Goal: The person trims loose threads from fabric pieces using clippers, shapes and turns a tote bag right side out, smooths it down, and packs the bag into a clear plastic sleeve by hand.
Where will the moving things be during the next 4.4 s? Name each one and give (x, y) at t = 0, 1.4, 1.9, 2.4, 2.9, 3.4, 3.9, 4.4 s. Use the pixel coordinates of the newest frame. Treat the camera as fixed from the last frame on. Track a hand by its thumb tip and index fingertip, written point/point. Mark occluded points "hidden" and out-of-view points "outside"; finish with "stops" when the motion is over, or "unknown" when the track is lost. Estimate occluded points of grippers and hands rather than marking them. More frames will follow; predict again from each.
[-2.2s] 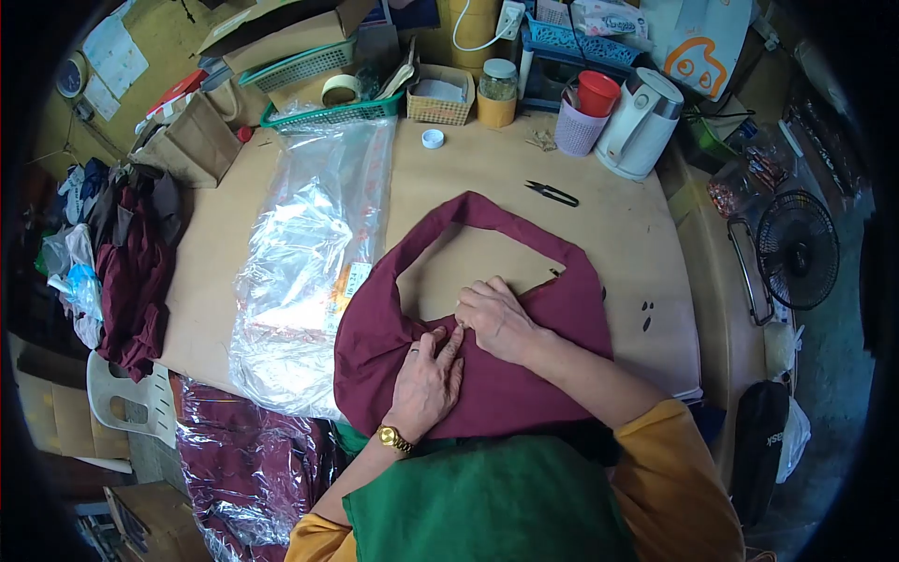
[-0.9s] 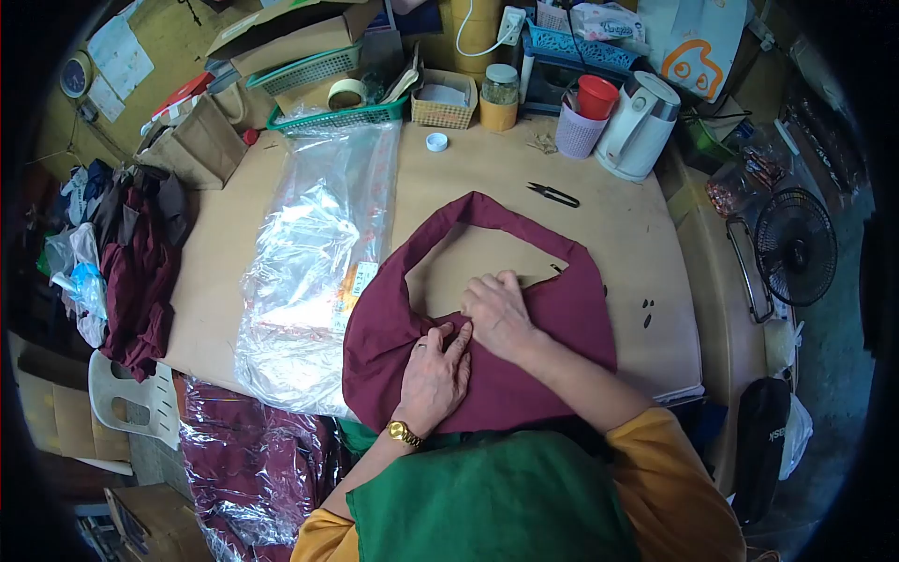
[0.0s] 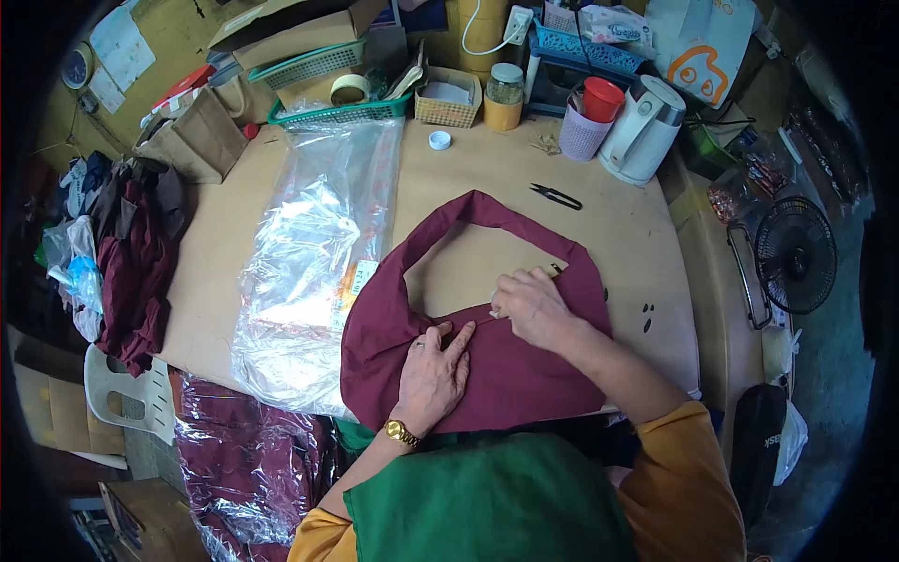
small whitish cloth wad: (494, 313) hidden (490, 303) (453, 277) (441, 248) (445, 252) (412, 277) (462, 281)
right hand: (503, 310)/(499, 310) (487, 314)/(484, 315) (500, 307)/(493, 304) (460, 290)/(463, 289) (450, 246)/(450, 244) (447, 244)/(448, 243) (411, 276)/(419, 275) (459, 292)/(460, 291)

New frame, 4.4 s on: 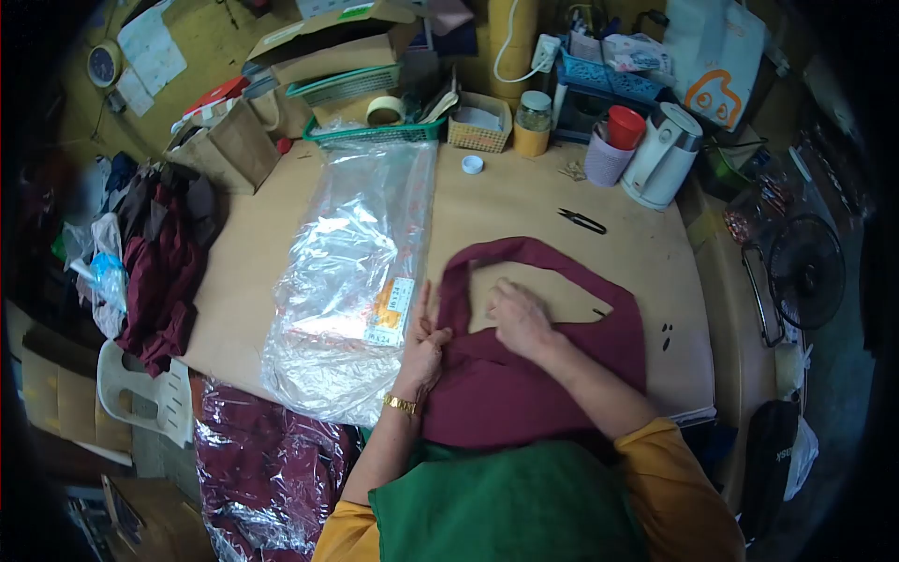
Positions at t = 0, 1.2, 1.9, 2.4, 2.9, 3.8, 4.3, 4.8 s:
maroon fabric tote bag: (517, 382) (500, 384) (514, 381) (510, 372) (511, 361) (520, 345) (519, 345) (514, 339)
small whitish cloth wad: (493, 301) (578, 261) (559, 180) (551, 173) stops
left hand: (446, 334)/(428, 285) (537, 349)/(549, 320) (549, 315)/(545, 290) (395, 286)/(395, 282) (502, 389)/(487, 336) (398, 393)/(410, 378) (384, 404)/(401, 396) (459, 405)/(451, 367)
right hand: (493, 310)/(494, 309) (587, 259)/(582, 247) (571, 217)/(578, 200) (598, 272)/(603, 277) (570, 339)/(582, 303) (624, 367)/(632, 349) (640, 372)/(629, 364) (574, 379)/(583, 341)

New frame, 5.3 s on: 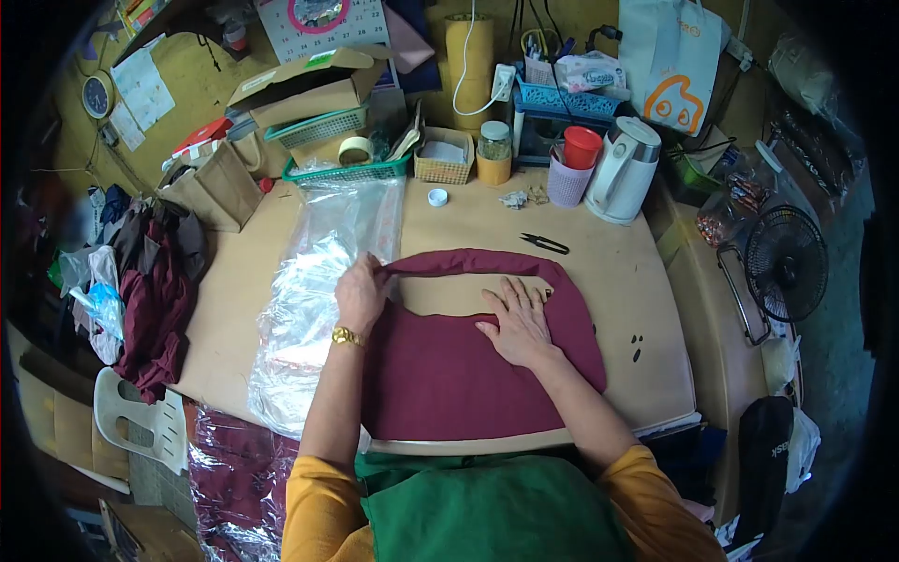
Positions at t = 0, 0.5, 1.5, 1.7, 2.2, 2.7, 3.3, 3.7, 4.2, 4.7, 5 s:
maroon fabric tote bag: (475, 365) (472, 369) (474, 345) stops
clear plastic sleeve: hidden hidden hidden hidden hidden hidden hidden hidden (308, 322) (296, 328) (283, 352)
left hand: (390, 277)/(379, 264) (382, 287)/(379, 279) (298, 362)/(286, 333) (291, 374)/(274, 362) (322, 378)/(320, 377) (310, 325)/(300, 288) (303, 337)/(293, 325) (313, 339)/(306, 336) (300, 342)/(292, 333) (291, 356)/(274, 333) (289, 393)/(283, 363)
right hand: (486, 323)/(490, 289) (565, 279)/(558, 273) unknown

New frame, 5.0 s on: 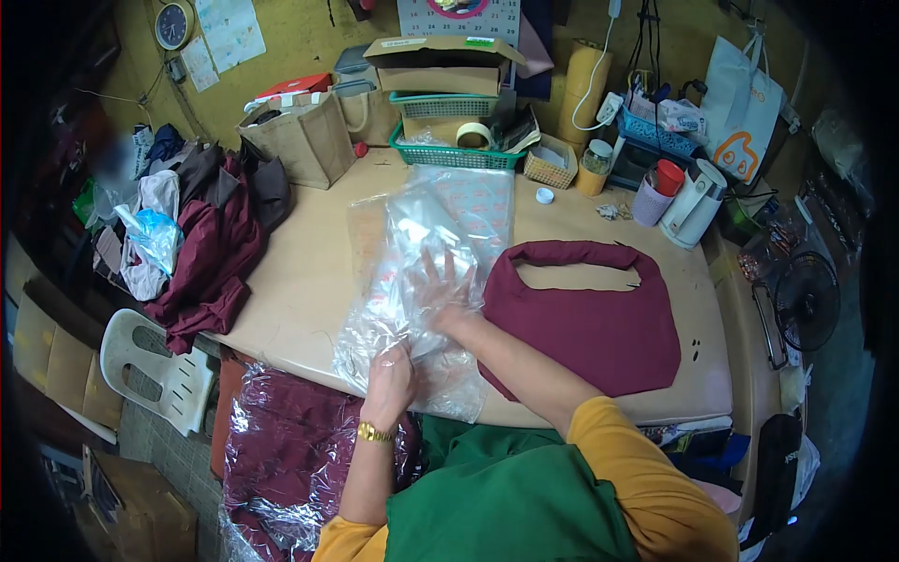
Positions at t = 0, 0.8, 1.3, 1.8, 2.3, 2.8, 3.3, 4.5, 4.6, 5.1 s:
clear plastic sleeve: (405, 309) (268, 423) (328, 443) (466, 419) (522, 399) (518, 401) (549, 416) (539, 396) (533, 403) (560, 390)
left hand: (403, 354)/(402, 321) (157, 481)/(149, 465) (457, 402)/(448, 390) (484, 368)/(461, 340) (428, 364)/(414, 365) (390, 338)/(389, 371) (508, 404)/(506, 404) (450, 357)/(454, 380) (416, 336)/(433, 361) (464, 380)/(466, 375)
right hand: (414, 307)/(408, 275) (422, 278)/(418, 247) (438, 375)/(425, 373) (550, 346)/(541, 349) (626, 323)/(617, 336) (634, 327)/(625, 348) (671, 315)/(662, 333) (642, 369)/(629, 369) (637, 371)/(631, 371) (675, 349)/(667, 356)

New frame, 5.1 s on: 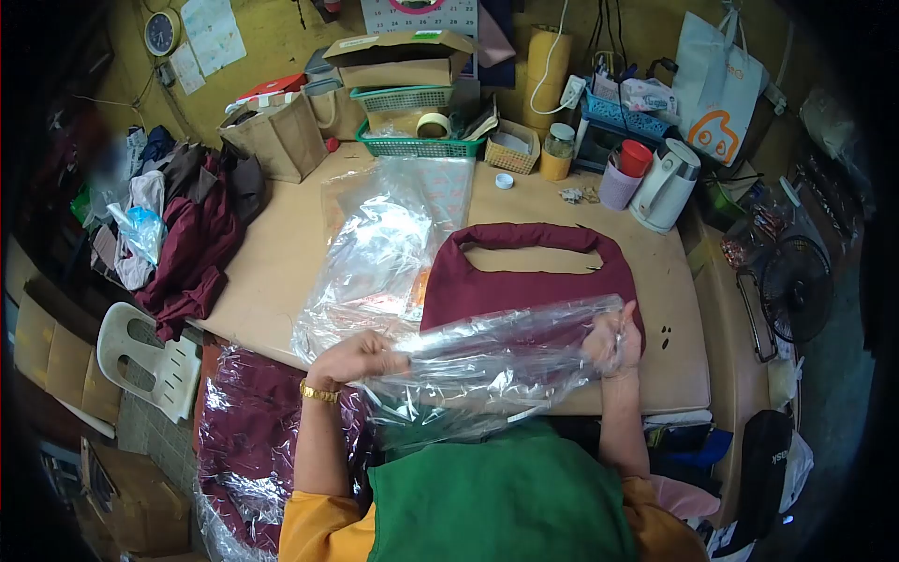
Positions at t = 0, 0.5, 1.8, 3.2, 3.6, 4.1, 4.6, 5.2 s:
maroon fabric tote bag: (531, 306) (531, 306) (531, 306) (537, 314) (577, 315) (531, 312) (539, 315) (667, 287)
clear plastic sleeve: (485, 368) (452, 362) (468, 355) (506, 243) (544, 260) (412, 293) (419, 312) (493, 251)
left hand: (386, 352)/(392, 349) (342, 307)/(354, 300) (347, 349)/(361, 357) (534, 339)/(514, 287) (541, 372)/(542, 323) (355, 350)/(323, 303) (371, 376)/(355, 363) (463, 313)/(500, 283)
right hand: (622, 331)/(613, 338) (578, 380)/(568, 382) (588, 361)/(567, 372) (631, 377)/(623, 351) (600, 317)/(590, 313) (518, 286)/(511, 278) (512, 289)/(515, 283) (678, 285)/(690, 278)

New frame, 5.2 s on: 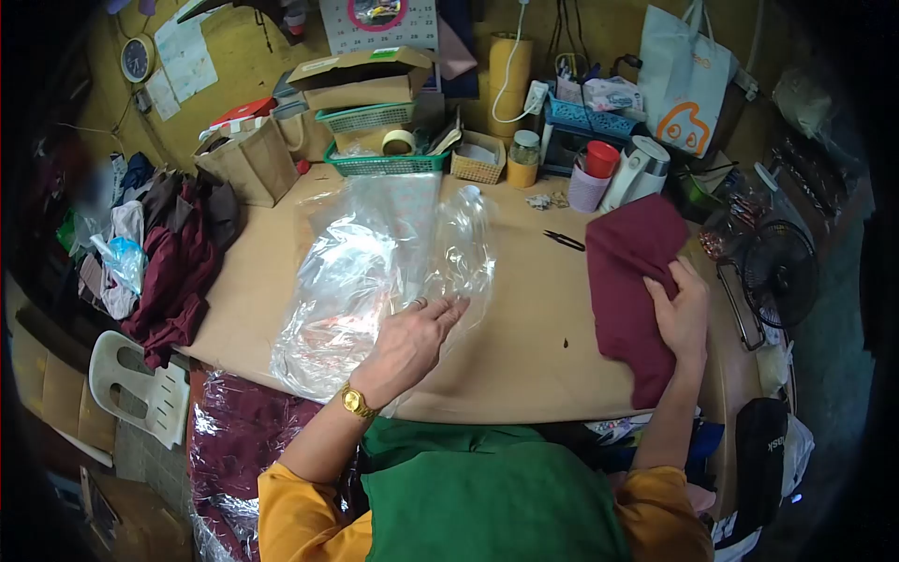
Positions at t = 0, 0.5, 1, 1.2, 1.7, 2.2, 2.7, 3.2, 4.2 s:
maroon fabric tote bag: (635, 288) (453, 289) (556, 279) (561, 316) (537, 308) (513, 329) (536, 322) (498, 342) (480, 343)
clear plastic sleeve: (449, 267) (458, 270) (547, 284) (557, 305) (542, 314) (531, 332) (552, 330) (530, 346) (512, 345)
left hand: (424, 330)/(458, 298) (530, 361)/(564, 340) (474, 356)/(471, 321) (487, 383)/(491, 329) (493, 409)/(494, 360) (488, 445)/(514, 416) (499, 400)/(505, 392) (457, 409)/(453, 391) (420, 390)/(422, 374)
right hand: (644, 286)/(657, 277) (497, 291)/(508, 276) (547, 276)/(554, 262) (498, 338)/(489, 313) (485, 292)/(504, 253) (493, 289)/(509, 257) (481, 347)/(467, 307) (459, 317)/(464, 275) (438, 298)/(446, 255)

